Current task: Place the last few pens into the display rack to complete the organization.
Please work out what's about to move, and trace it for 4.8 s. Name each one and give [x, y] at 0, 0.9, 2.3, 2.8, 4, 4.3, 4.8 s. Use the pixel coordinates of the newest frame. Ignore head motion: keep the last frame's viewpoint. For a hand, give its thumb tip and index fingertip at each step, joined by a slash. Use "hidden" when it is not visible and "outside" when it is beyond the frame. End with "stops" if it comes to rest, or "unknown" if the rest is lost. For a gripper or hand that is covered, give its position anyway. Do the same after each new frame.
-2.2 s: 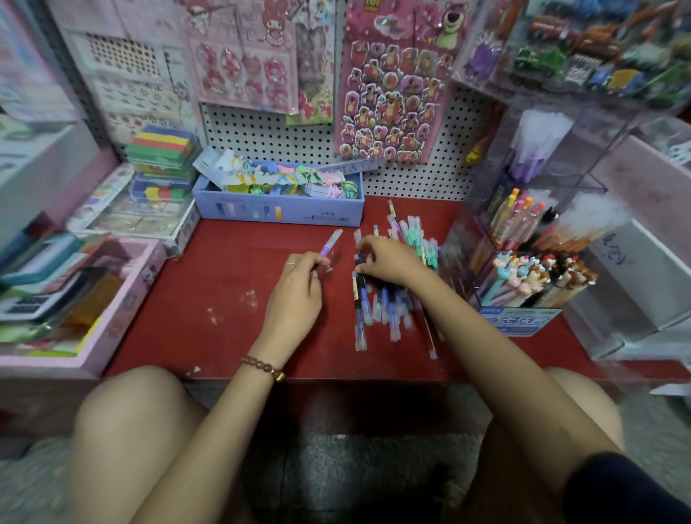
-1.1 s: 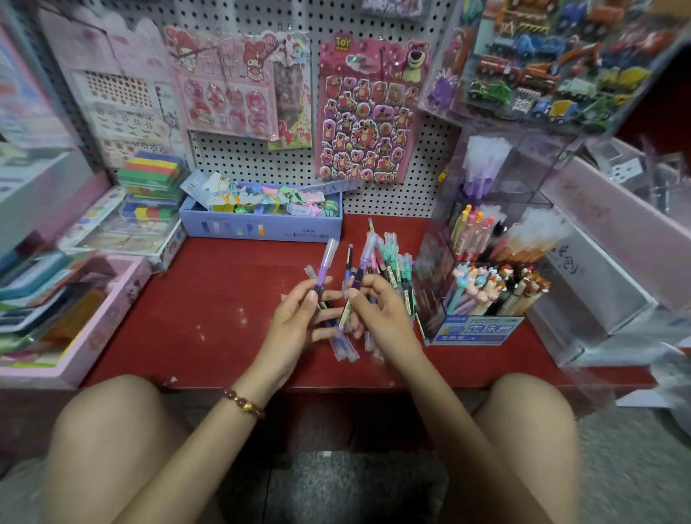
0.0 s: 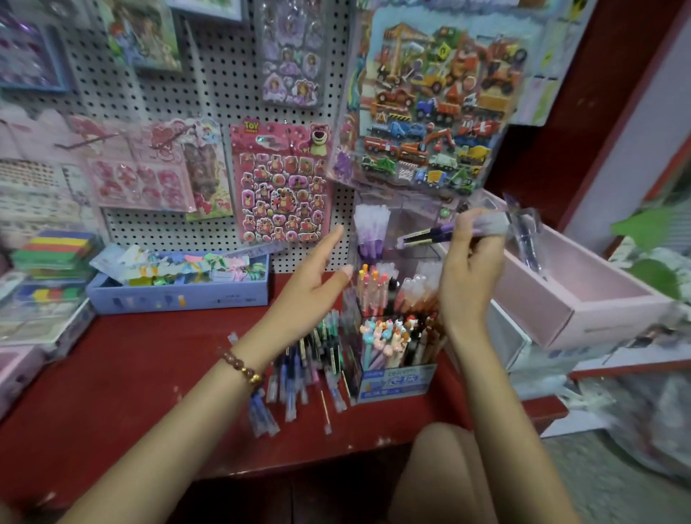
purple gel pen: [448, 230] [378, 239] hidden hidden hidden hidden hidden
purple gel pen: [451, 234] [383, 241] hidden hidden hidden hidden hidden
purple gel pen: hidden hidden hidden hidden [328, 314] [304, 285] [285, 282]
left hand: [356, 263]/[345, 221] [377, 269]/[357, 223] [272, 387]/[280, 344] [267, 388]/[276, 346] [334, 322]/[337, 311] [314, 286]/[314, 280] [293, 257]/[297, 251]
right hand: [470, 215]/[457, 222] [379, 238]/[398, 224] [292, 370]/[301, 354] [292, 368]/[304, 370] [294, 364]/[304, 350] [291, 367]/[306, 356] [294, 317]/[297, 297]

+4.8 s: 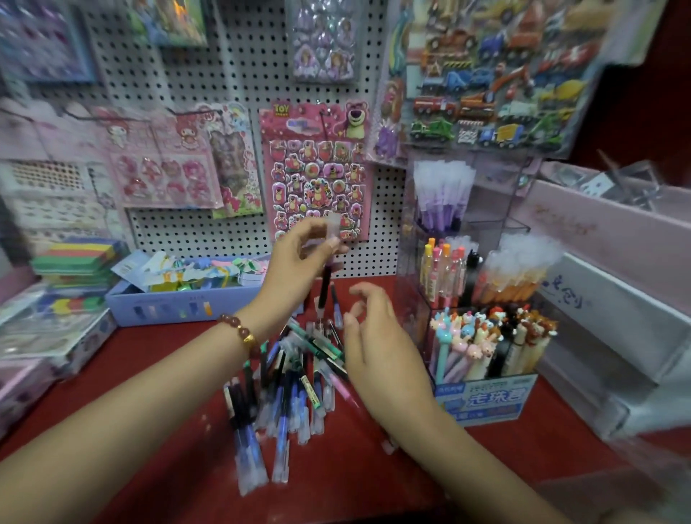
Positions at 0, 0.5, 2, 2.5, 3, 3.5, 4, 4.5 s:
purple gel pen: [327, 270] [528, 189] [448, 205] hidden hidden hidden hidden hidden
bunch of blue gel pens: hidden hidden hidden hidden hidden [244, 443] [246, 437] [256, 401]
left hand: [336, 239]/[340, 232] [492, 195]/[482, 131] [451, 201]/[425, 181] [406, 230]/[400, 184] [288, 349]/[299, 357] [226, 444]/[254, 428] [240, 432]/[243, 433] [255, 419]/[252, 403]
right hand: [342, 309]/[344, 285] [582, 132]/[554, 162] [444, 208]/[455, 185] [476, 199]/[486, 199] [349, 373]/[347, 382] [335, 437]/[334, 450] [298, 422]/[299, 431] [253, 416]/[245, 389]

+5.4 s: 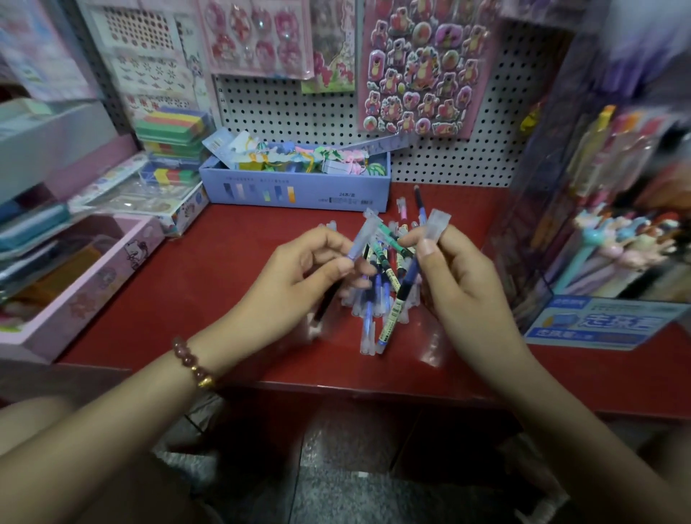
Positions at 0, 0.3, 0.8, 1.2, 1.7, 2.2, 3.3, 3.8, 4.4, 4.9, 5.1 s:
bunch of blue gel pens: [408, 283] [417, 257] outside outside outside outside hidden hidden hidden hidden hidden
bunch of blue gel pens: hidden hidden hidden hidden hidden hidden [372, 319] [380, 280] [434, 264] [429, 273] [429, 272]
left hand: [353, 261]/[353, 261] [425, 252]/[414, 244] [642, 251]/[612, 230] [651, 245]/[601, 227] [637, 248]/[598, 228] [633, 243]/[607, 230] [373, 318]/[380, 319] [379, 279]/[372, 263] [372, 326]/[376, 287] [362, 317]/[364, 297] [334, 272]/[345, 269]
right hand: [420, 238]/[397, 247] [433, 230]/[417, 233] outside outside outside outside [415, 292]/[408, 299] [374, 303]/[370, 281] [425, 287]/[419, 296] [420, 295]/[418, 310] [421, 293]/[414, 302]

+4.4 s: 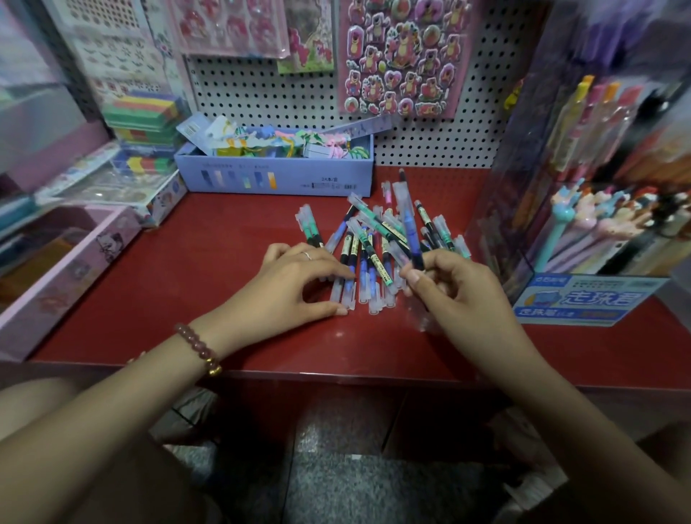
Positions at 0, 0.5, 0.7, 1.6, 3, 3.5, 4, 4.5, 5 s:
bunch of blue gel pens: [415, 246] [409, 256] [410, 254] [368, 260] outside outside outside outside outside
left hand: [355, 311]/[359, 272] [344, 303]/[346, 283] [313, 258]/[326, 254] [341, 234]/[351, 232] [624, 138]/[651, 71] [630, 144]/[661, 64] [642, 143]/[675, 58] [638, 142]/[680, 59] [631, 140]/[681, 63]
right hand: [406, 270]/[400, 279] [401, 278]/[400, 294] [402, 276]/[395, 286] [365, 272]/[352, 269] outside outside outside outside outside

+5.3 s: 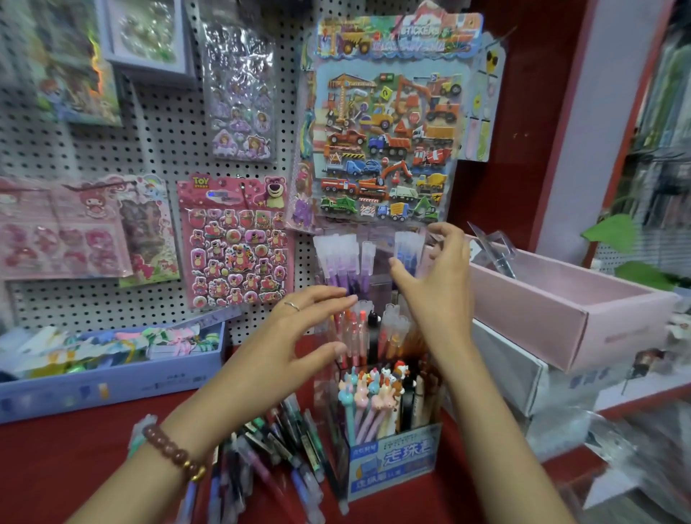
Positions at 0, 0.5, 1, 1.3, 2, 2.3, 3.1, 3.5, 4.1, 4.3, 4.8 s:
bunch of blue gel pens: hidden hidden [186, 481] [180, 484] [258, 435] [276, 435] [208, 498] [197, 473] [452, 217] [465, 201] [403, 251]
left hand: [352, 343]/[366, 295] [205, 439]/[219, 434] outside/[206, 511] [176, 502]/[185, 507] [195, 509]/[212, 465] outside/[224, 517] [197, 488]/[188, 478] [196, 476]/[189, 445] [313, 333]/[350, 314] [339, 325]/[357, 323] [330, 314]/[351, 322]
right hand: [396, 252]/[427, 227] [243, 375]/[225, 399] [236, 473]/[221, 498] [235, 477]/[220, 498] [239, 452]/[226, 455] [264, 443]/[254, 449] [182, 510]/[186, 480] [158, 496]/[170, 477] [456, 201]/[441, 223] [466, 185]/[460, 208] [393, 245]/[407, 234]

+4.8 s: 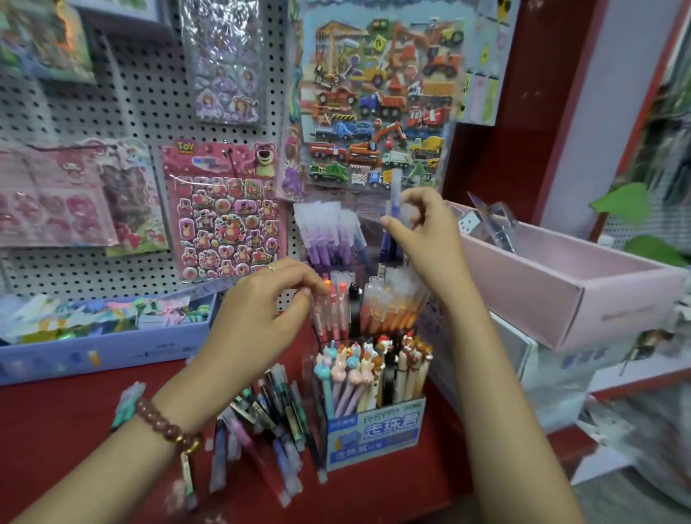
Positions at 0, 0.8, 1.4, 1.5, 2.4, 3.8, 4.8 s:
bunch of blue gel pens: [393, 221] [384, 232] [391, 232] [393, 231] [384, 245] stops
blue gel pen: [144, 409] [144, 409] [144, 409] [144, 409] [144, 409] [192, 436] [266, 448]
pink gel pen: [255, 456] [255, 456] [255, 456] [255, 456] [255, 456] hidden [204, 475]
left hand: [308, 285]/[329, 293] [303, 288]/[328, 295] [304, 287]/[330, 295] [303, 288]/[329, 295] [130, 419]/[152, 419] [180, 414]/[182, 403] [187, 416]/[211, 383]
right hand: [382, 214]/[397, 202] [370, 231]/[375, 203] [374, 230]/[395, 198] [372, 232]/[403, 191] [219, 391]/[209, 395] [181, 453]/[190, 449] [269, 444]/[288, 455]

